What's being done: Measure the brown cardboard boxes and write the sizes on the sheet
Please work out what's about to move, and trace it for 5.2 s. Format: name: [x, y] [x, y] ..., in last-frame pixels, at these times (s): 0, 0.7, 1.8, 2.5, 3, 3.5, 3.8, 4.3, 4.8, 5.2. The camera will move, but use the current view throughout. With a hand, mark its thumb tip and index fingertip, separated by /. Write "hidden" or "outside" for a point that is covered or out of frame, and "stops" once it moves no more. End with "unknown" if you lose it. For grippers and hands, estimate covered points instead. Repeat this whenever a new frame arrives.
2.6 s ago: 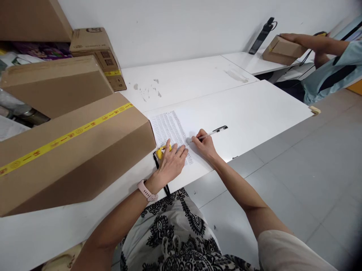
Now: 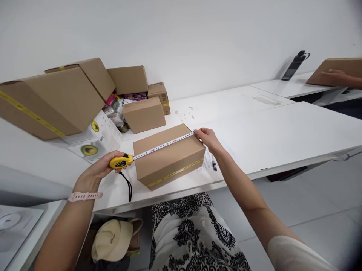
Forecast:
yellow tape measure: [121, 162] [119, 161] [123, 167] [123, 167] [122, 168] [123, 168] [123, 167] [117, 170] [208, 217] [210, 203]
left hand: [126, 155]/[129, 161] [126, 155]/[133, 158] [132, 164]/[133, 165] [132, 165]/[133, 165] [133, 165]/[132, 166] [134, 165]/[133, 166] [134, 165]/[133, 166] [133, 164]/[130, 165] [199, 198]/[201, 188] [197, 184]/[196, 171]
right hand: [194, 132]/[199, 137] [192, 134]/[191, 132] [191, 134]/[191, 132] [191, 135]/[191, 132] [192, 135]/[191, 132] [191, 134]/[191, 132] [191, 134]/[191, 133] [194, 131]/[197, 130] [167, 129]/[168, 123] [165, 133]/[165, 128]

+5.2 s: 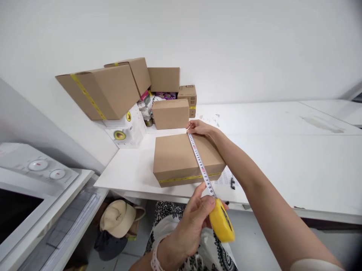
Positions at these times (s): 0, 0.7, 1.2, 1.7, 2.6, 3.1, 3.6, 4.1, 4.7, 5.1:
yellow tape measure: [222, 221] [211, 227] [211, 229] [210, 229] [211, 229] [197, 217] [152, 215] [133, 173] [158, 199] [169, 186]
left hand: [215, 197]/[213, 182] [206, 201]/[196, 181] [205, 202]/[196, 182] [206, 203]/[196, 181] [206, 203]/[196, 182] [198, 199]/[202, 198] [152, 194]/[151, 201] [136, 155]/[138, 160] [173, 177]/[170, 185] [181, 168]/[184, 173]
right hand: [188, 135]/[188, 130] [189, 135]/[192, 131] [189, 136]/[191, 131] [189, 135]/[191, 131] [190, 135]/[192, 132] [195, 132]/[197, 123] [229, 169]/[226, 165] [220, 159]/[222, 147] [195, 133]/[187, 130] [184, 134]/[183, 136]

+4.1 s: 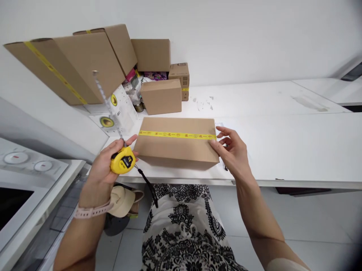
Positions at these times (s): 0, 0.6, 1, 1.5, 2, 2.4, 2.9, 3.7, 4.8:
brown cardboard box with yellow tape: [176, 141] [165, 125] stops
yellow tape measure: [123, 160] [151, 182] [162, 170] [170, 168] [172, 175] [169, 175] [170, 175] [204, 177] [216, 142]
black and white pen: [226, 167] [226, 167] [226, 167] [226, 167] [226, 167] [226, 167] [226, 167] [226, 167] [272, 132]
left hand: [124, 142]/[126, 147] [165, 161]/[162, 168] [173, 152]/[176, 156] [177, 150]/[184, 152] [178, 156]/[182, 154] [177, 157]/[180, 154] [177, 157]/[180, 155] [211, 183]/[215, 167] [218, 144]/[219, 141]
right hand: [211, 141]/[214, 129] [186, 115]/[178, 112] [175, 117]/[174, 119] [177, 114]/[178, 116] [178, 116]/[180, 117] [188, 116]/[183, 118] [178, 117]/[180, 118] [231, 153]/[231, 156] [249, 142]/[249, 143]

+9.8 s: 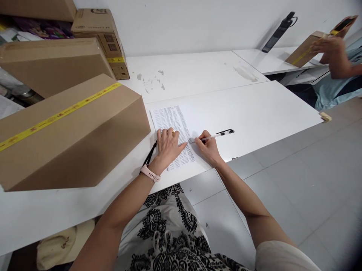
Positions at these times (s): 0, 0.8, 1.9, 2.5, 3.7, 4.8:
brown cardboard box with yellow tape: [77, 135] [77, 135] [77, 135] [77, 135] [77, 135] [77, 143]
yellow tape measure: [173, 134] [172, 133] [167, 138] [167, 138] [162, 168] [30, 219]
black and white pen: [215, 136] [215, 135] [213, 131] [212, 131] [178, 165] [178, 165]
left hand: [185, 142]/[179, 136] [185, 142]/[179, 137] [191, 153]/[192, 147] [191, 153]/[192, 147] [173, 172]/[159, 142] [17, 232]/[43, 187]
right hand: [196, 139]/[201, 142] [196, 139]/[201, 142] [195, 138]/[200, 140] [195, 139]/[200, 140] [170, 160]/[167, 156] [140, 113]/[149, 120]

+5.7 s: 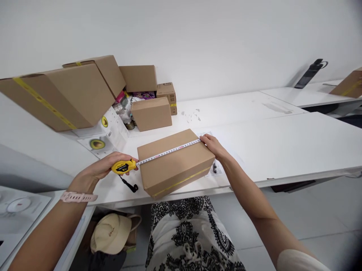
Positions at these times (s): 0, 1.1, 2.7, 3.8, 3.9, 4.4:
yellow tape measure: [124, 166] [126, 172] [201, 227] [206, 204] stops
left hand: [134, 158]/[138, 163] [133, 164]/[138, 168] [203, 231]/[198, 206] [206, 192]/[191, 171] stops
right hand: [199, 137]/[204, 143] [197, 140]/[203, 145] [167, 134]/[171, 131] [168, 138]/[172, 135] [171, 137]/[173, 136] [172, 137]/[174, 137]

